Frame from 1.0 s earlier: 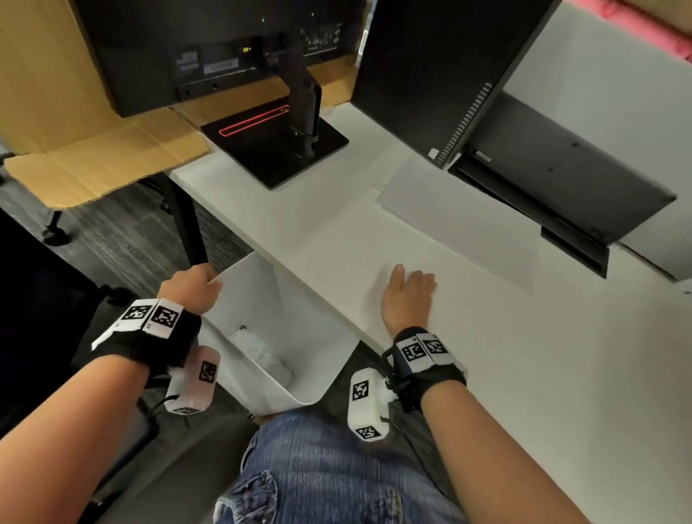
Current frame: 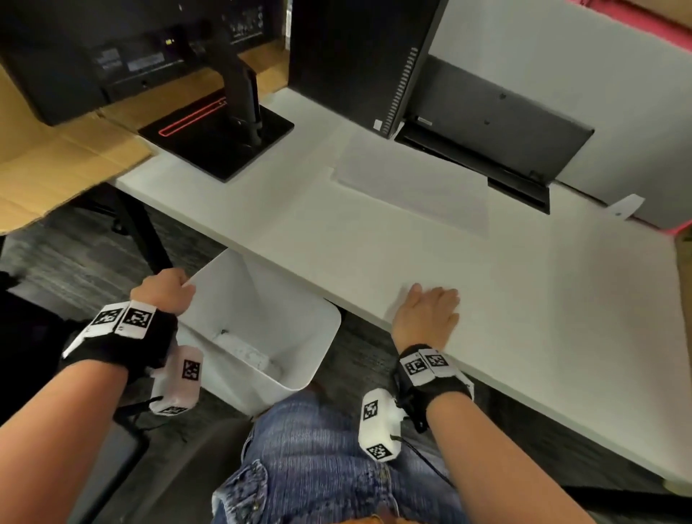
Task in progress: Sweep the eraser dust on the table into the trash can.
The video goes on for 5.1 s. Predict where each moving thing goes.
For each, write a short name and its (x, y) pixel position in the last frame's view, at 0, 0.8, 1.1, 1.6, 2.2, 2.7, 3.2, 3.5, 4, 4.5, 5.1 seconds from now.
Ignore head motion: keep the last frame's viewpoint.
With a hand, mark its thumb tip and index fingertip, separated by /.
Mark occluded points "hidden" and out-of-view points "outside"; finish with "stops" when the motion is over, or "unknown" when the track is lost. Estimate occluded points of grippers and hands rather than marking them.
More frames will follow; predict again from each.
white plastic trash can: (257, 330) (252, 320) (252, 311) (235, 304) (231, 295) (228, 292) (226, 296) (232, 304) (245, 309) (250, 317) (237, 328)
left hand: (188, 287)/(184, 291) (183, 274)/(179, 278) (186, 266)/(182, 272) (177, 261)/(173, 268) (166, 253)/(164, 261) (165, 247)/(162, 254) (153, 260)/(150, 266) (162, 267)/(158, 273) (177, 272)/(172, 277) (182, 280)/(177, 286) (184, 292)/(179, 296)
right hand: (420, 289)/(443, 290) (326, 206)/(352, 205) (326, 205)/(353, 196) (237, 271)/(230, 248) (245, 188)/(260, 168) (214, 259)/(203, 241) (197, 234)/(189, 219) (277, 208)/(269, 197) (265, 251)/(273, 225) (300, 235)/(299, 221) (233, 263)/(249, 239)

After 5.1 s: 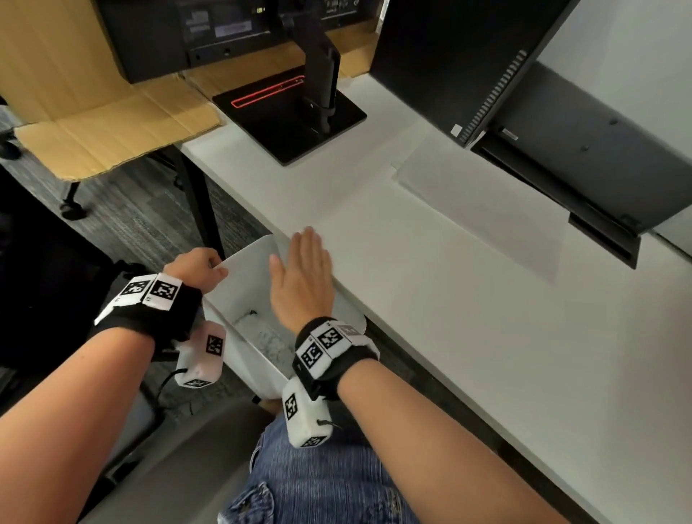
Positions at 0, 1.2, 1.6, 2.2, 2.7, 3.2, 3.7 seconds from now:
white plastic trash can: (265, 316) (270, 304) (272, 315) (277, 325) (276, 326) (273, 327) (271, 329)
left hand: (223, 269)/(218, 272) (213, 283)/(214, 283) unknown
right hand: (275, 255)/(297, 231) (311, 324)/(313, 325) (307, 331)/(312, 331) (310, 341)/(316, 343) (305, 347)/(308, 350) (305, 346)/(303, 353) (301, 348)/(301, 354)

